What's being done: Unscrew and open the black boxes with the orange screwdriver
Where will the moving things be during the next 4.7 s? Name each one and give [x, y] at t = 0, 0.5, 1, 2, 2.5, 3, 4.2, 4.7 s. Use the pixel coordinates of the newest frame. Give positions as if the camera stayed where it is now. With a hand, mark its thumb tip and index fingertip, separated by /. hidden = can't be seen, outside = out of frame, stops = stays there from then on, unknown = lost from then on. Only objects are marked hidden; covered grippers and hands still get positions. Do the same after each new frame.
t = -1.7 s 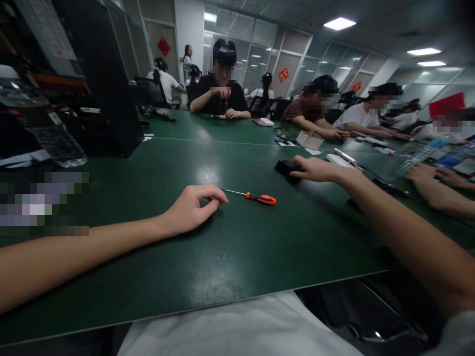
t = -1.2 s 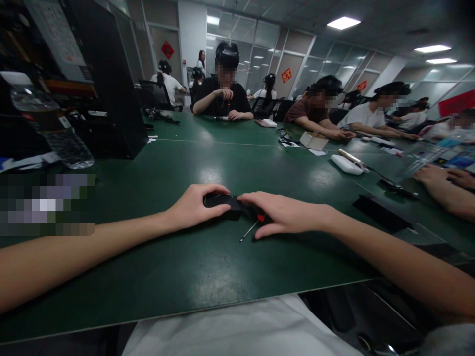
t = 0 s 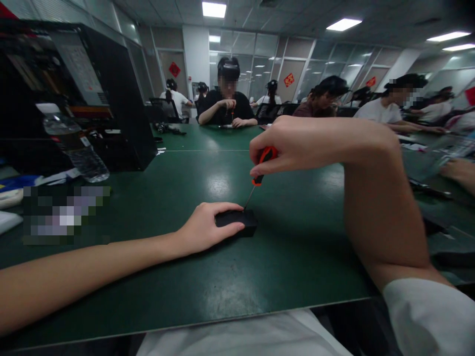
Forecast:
right hand: [252, 175]/[258, 170] [252, 179]/[256, 175] [254, 176]/[258, 175] [251, 168]/[263, 167] [249, 166]/[264, 167] [250, 167]/[262, 167] [253, 180]/[241, 177] [256, 176]/[241, 175]

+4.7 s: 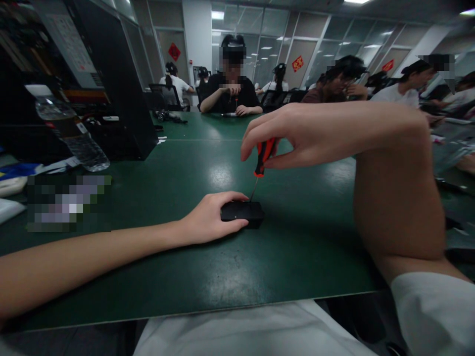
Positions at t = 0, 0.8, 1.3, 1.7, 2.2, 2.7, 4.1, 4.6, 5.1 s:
orange and black screwdriver: [260, 167] [249, 178] [249, 177] [248, 182] [245, 180] [252, 185] [303, 200] [307, 207] [304, 212]
left hand: [248, 222]/[250, 201] [247, 223]/[250, 204] [247, 223]/[250, 204] [248, 223]/[249, 204] [247, 223]/[249, 204] [252, 230]/[250, 211] [258, 232]/[257, 214] stops
right hand: [263, 166]/[247, 164] [250, 177]/[243, 182] [250, 179]/[243, 181] [250, 184]/[235, 181] [249, 178]/[233, 186] [251, 188]/[259, 194] [306, 202]/[296, 206] [312, 211]/[300, 214] [302, 216]/[309, 224]

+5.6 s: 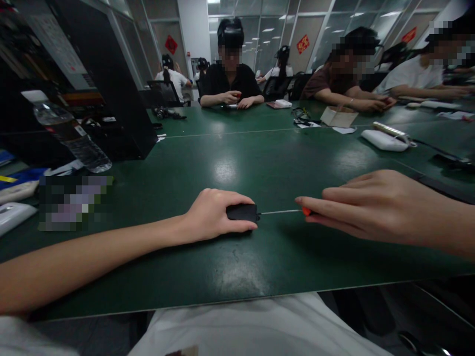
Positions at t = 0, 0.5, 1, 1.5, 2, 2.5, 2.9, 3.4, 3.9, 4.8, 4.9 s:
orange and black screwdriver: [309, 212] [277, 209] [291, 196] [280, 186] [272, 192] [262, 193] [255, 196] [256, 196] [258, 195] [252, 198] [252, 198]
left hand: [256, 227]/[254, 206] [255, 227]/[252, 206] [255, 229]/[253, 206] [247, 226]/[252, 199] [238, 218]/[243, 201] [238, 219]/[242, 197] [238, 218]/[243, 198] [237, 221]/[243, 197] [219, 216]/[227, 193] [218, 219]/[224, 198] [217, 220]/[224, 199]
right hand: [317, 215]/[296, 211] [282, 215]/[285, 216] [290, 208]/[287, 203] [278, 196]/[287, 185] [270, 203]/[279, 194] [265, 200]/[258, 191] [259, 202]/[252, 196] [259, 203]/[252, 196] [260, 201]/[255, 195] [255, 204]/[247, 197] [255, 204]/[247, 197]

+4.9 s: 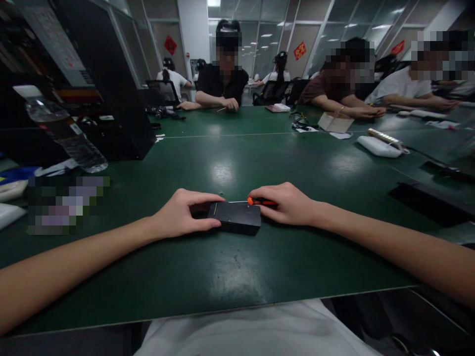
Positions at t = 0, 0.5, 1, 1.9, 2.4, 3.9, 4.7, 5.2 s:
orange and black screwdriver: [255, 202] [253, 197] [249, 197] [252, 196] [251, 201] [264, 219] stops
flat black box lid: [236, 213] [236, 212] [236, 213] [237, 212] [237, 212] [241, 191] [235, 203] [232, 202]
left hand: [219, 224]/[225, 202] [220, 222]/[224, 203] [220, 221]/[224, 204] [220, 222]/[224, 203] [220, 221]/[225, 202] [217, 209]/[227, 201] [219, 213]/[201, 224] [216, 212]/[209, 219]
right hand: [257, 208]/[248, 201] [255, 202]/[247, 197] [253, 201]/[244, 198] [255, 202]/[247, 198] [255, 206]/[246, 202] [263, 187]/[256, 180] [261, 208]/[249, 207] [250, 248]/[241, 214]

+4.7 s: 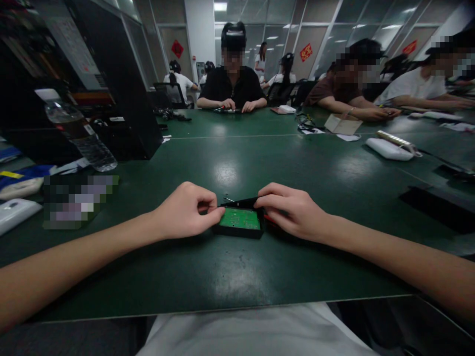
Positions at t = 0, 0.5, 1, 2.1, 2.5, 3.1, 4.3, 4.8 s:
black box with green circuit board: [239, 222] [240, 223] [241, 223] [233, 234] stops
left hand: [224, 212]/[206, 223] [221, 212]/[214, 219] [219, 212]/[211, 221] [220, 183]/[222, 184] [225, 192]/[216, 204] [226, 199]/[226, 204] [221, 203]/[220, 212] [217, 214]/[210, 223]
right hand: [266, 209]/[254, 207] [254, 248]/[246, 214] [251, 249]/[254, 220] [264, 219]/[249, 196] [258, 211]/[245, 197] [258, 213]/[246, 194] [261, 224]/[246, 201] [265, 223]/[244, 202]

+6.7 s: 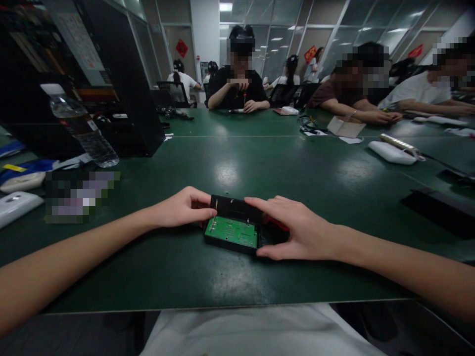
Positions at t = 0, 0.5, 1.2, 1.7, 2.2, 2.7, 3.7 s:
black box with green circuit board: [232, 234] [231, 235] [225, 242] [385, 141] [387, 173] [391, 172] [391, 172]
flat black box lid: [236, 209] [237, 210] [222, 176] [227, 191] [229, 190] [240, 201] [405, 160]
left hand: [217, 215]/[222, 219] [226, 209]/[223, 220] [214, 177]/[208, 186] [218, 185]/[213, 197] [220, 186]/[214, 196] [229, 199]/[230, 211] [231, 213]/[239, 216]
right hand: [260, 255]/[243, 200] [260, 256]/[243, 204] [235, 260]/[214, 223] [381, 145]/[397, 130] [380, 156]/[390, 156] [248, 205]/[247, 207] [394, 164]/[402, 164]

